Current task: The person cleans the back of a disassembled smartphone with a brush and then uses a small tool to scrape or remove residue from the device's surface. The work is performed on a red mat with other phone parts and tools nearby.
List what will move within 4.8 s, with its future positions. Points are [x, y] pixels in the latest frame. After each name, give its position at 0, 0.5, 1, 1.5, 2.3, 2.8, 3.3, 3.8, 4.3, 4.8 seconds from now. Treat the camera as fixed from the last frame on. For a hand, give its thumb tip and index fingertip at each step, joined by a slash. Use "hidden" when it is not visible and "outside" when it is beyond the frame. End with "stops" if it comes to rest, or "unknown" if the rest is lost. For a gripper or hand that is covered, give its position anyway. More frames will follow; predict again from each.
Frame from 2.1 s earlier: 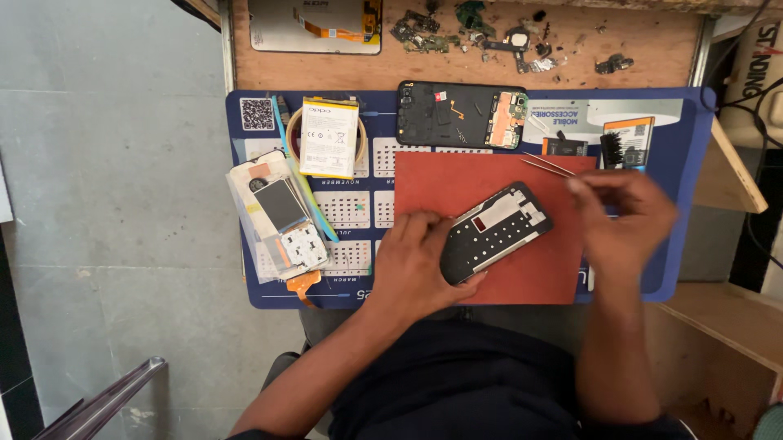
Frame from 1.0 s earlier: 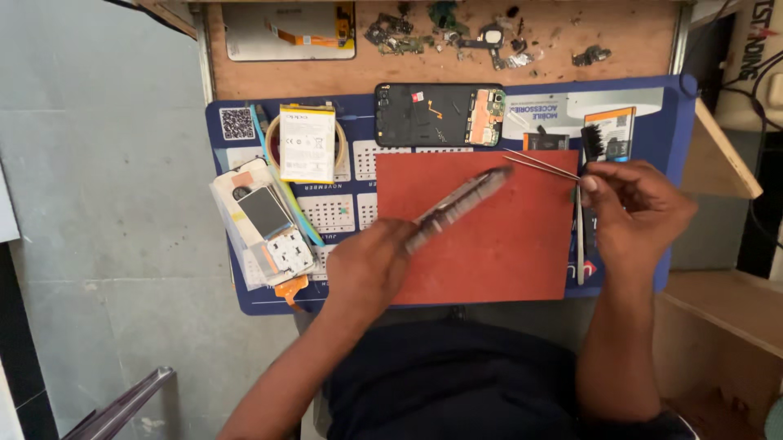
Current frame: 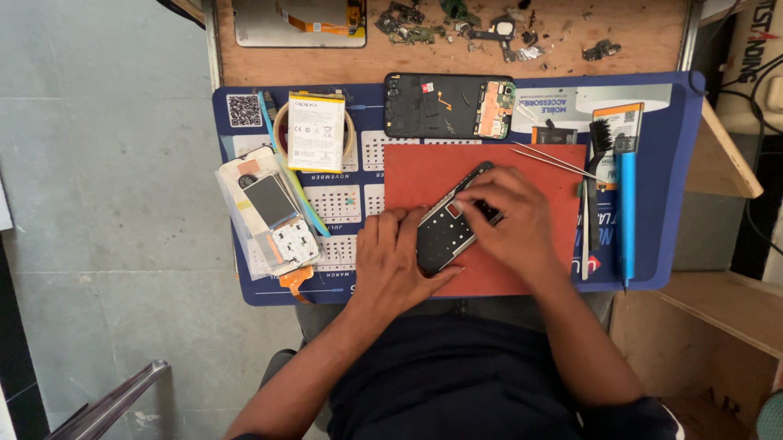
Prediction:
small thin scraper blade: [455, 203] [471, 188] [486, 174] [485, 175] [486, 175] [481, 176] [478, 179] [484, 174] stops
right hand: [458, 202]/[462, 194] [442, 218]/[448, 214] [488, 173]/[497, 171] [485, 174]/[495, 171] [485, 178]/[494, 177] [482, 172]/[490, 170] [482, 178]/[488, 177] [484, 171]/[491, 169] [492, 167]/[499, 169] [492, 166]/[497, 165]

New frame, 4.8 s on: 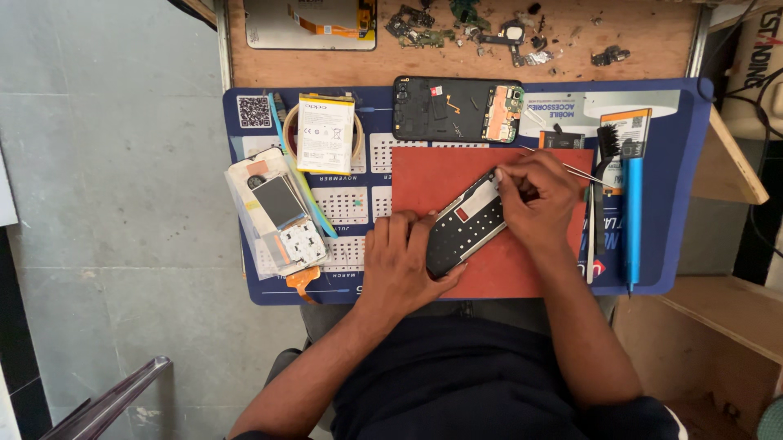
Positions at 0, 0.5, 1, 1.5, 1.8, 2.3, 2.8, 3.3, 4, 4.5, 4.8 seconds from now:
small thin scraper blade: [495, 175] [490, 181] [486, 182] [483, 183] hidden hidden hidden [474, 192] [473, 197] [482, 184] [492, 178]
right hand: [499, 169]/[504, 168] [491, 181]/[496, 179] [487, 181]/[494, 179] [484, 181]/[493, 181] [468, 193]/[480, 196] [476, 184]/[483, 188] [466, 195]/[471, 190] [475, 188]/[484, 188] [473, 193]/[481, 193] [485, 182]/[495, 182] [496, 173]/[500, 173]

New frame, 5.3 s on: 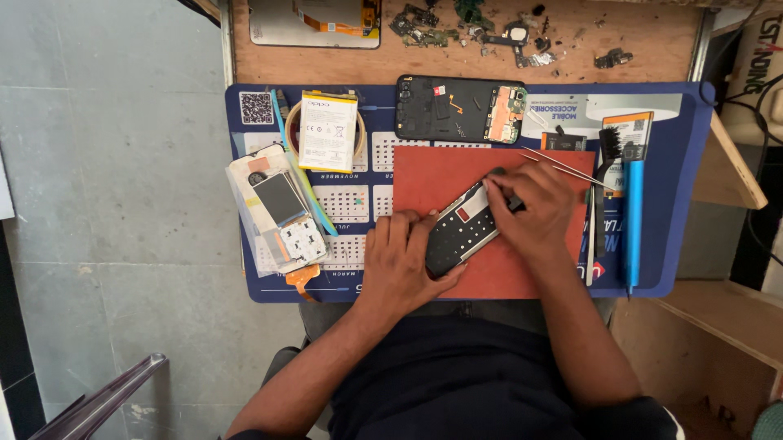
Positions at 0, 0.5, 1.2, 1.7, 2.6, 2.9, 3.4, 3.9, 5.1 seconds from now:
black and silver phone frame: [472, 224] [473, 224] [473, 224] [473, 224] [473, 224] [473, 225] [472, 222] [409, 208] [465, 241]
small thin scraper blade: [485, 183] [484, 188] [490, 181] [483, 188] [481, 187] [481, 189] hidden hidden [491, 200]
left hand: [458, 265]/[432, 214] [458, 265]/[432, 214] [458, 265]/[432, 214] [457, 264]/[432, 214] [458, 266]/[431, 214] [457, 265]/[432, 214] [455, 261]/[433, 212] [373, 234]/[389, 245] [474, 303]/[464, 254]
right hand: [487, 182]/[496, 178] [485, 182]/[494, 183] [493, 179]/[500, 177] [486, 184]/[494, 184] [483, 183]/[491, 181] [485, 184]/[492, 182] [515, 166]/[521, 168] [580, 171]/[582, 175] [501, 194]/[501, 187]

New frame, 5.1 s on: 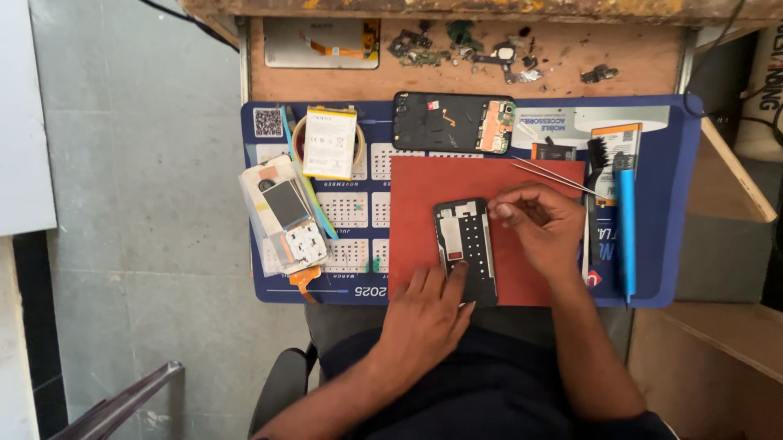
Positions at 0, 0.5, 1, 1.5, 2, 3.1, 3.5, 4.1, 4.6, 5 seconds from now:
black and silver phone frame: [466, 251] [470, 247] [477, 250] [478, 251] [478, 250] [494, 252] [489, 237] stops
small thin scraper blade: [492, 211] [457, 212] [452, 214] [453, 211] hidden hidden [482, 211] [466, 216] stops
left hand: [475, 312]/[465, 263] [469, 321]/[498, 270] [473, 321]/[495, 270] [473, 318]/[494, 269] [471, 320]/[496, 269] [499, 326]/[501, 277] [515, 324]/[516, 266] [508, 315]/[504, 258] stops
right hand: [501, 205]/[501, 199] [463, 207]/[458, 196] [454, 214]/[458, 211] [456, 206]/[462, 204] [451, 212]/[455, 210] [530, 196]/[539, 194] [491, 210]/[488, 200] [470, 211]/[475, 204] [467, 215]/[473, 214] [474, 214]/[477, 210]

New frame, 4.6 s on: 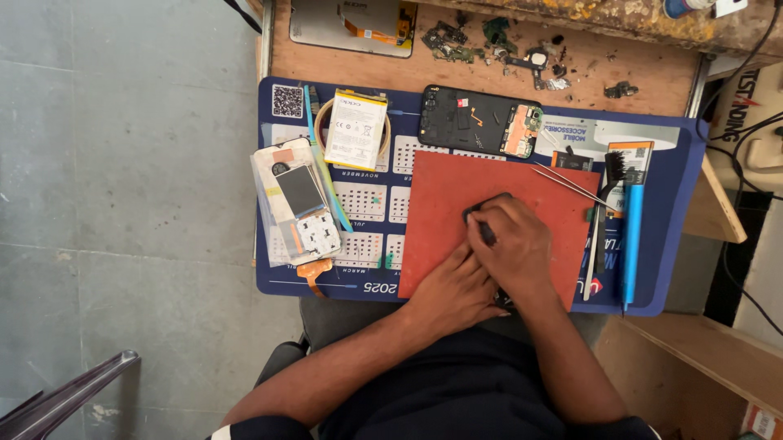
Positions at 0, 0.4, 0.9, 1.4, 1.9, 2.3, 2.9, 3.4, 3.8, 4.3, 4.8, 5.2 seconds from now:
black and silver phone frame: [489, 237] [492, 237] [488, 240] [492, 241] [485, 237] [497, 246] [501, 252] [494, 247] stops
small thin scraper blade: [475, 219] [478, 219] [481, 220] [482, 219] [484, 218] [508, 211] [504, 207] [500, 203] [500, 205] [495, 206] [485, 211] [496, 205]
left hand: [503, 316]/[496, 266] [500, 314]/[499, 261] [503, 317]/[505, 262] [507, 319]/[503, 260] [516, 317]/[506, 259] [521, 316]/[512, 249] [499, 289]/[502, 242] [506, 321]/[510, 258] stops
right hand: [472, 217]/[479, 217] [479, 216]/[484, 213] [485, 216]/[482, 197] [474, 225]/[480, 216] [490, 217]/[493, 210] [518, 207]/[515, 194] [512, 204]/[511, 181] [504, 201]/[504, 188] [502, 203]/[503, 195] [501, 204]/[503, 198] [488, 210]/[491, 205] [497, 203]/[502, 199]

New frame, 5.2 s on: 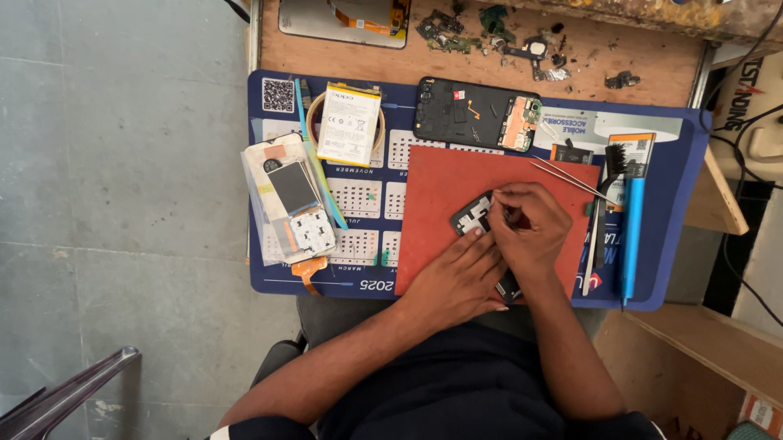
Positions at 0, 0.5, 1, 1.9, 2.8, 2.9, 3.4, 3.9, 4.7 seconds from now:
small thin scraper blade: [493, 199] [493, 200] [507, 206] [474, 260] [470, 259] [470, 260] [471, 261] [478, 270] [478, 279]
left hand: [504, 311]/[504, 251] [504, 310]/[503, 253] [479, 248]/[483, 235] [473, 211]/[471, 205] [470, 203]/[468, 191] [469, 205]/[468, 193] [458, 205]/[460, 198] [473, 219]/[470, 207] [468, 205]/[467, 194]
right hand: [494, 197]/[499, 193] [495, 196]/[499, 191] [514, 199]/[517, 194] [489, 266]/[483, 255] [481, 267]/[477, 259] [481, 267]/[476, 258] [481, 268]/[477, 259] [491, 279]/[482, 269] [487, 285]/[481, 276]

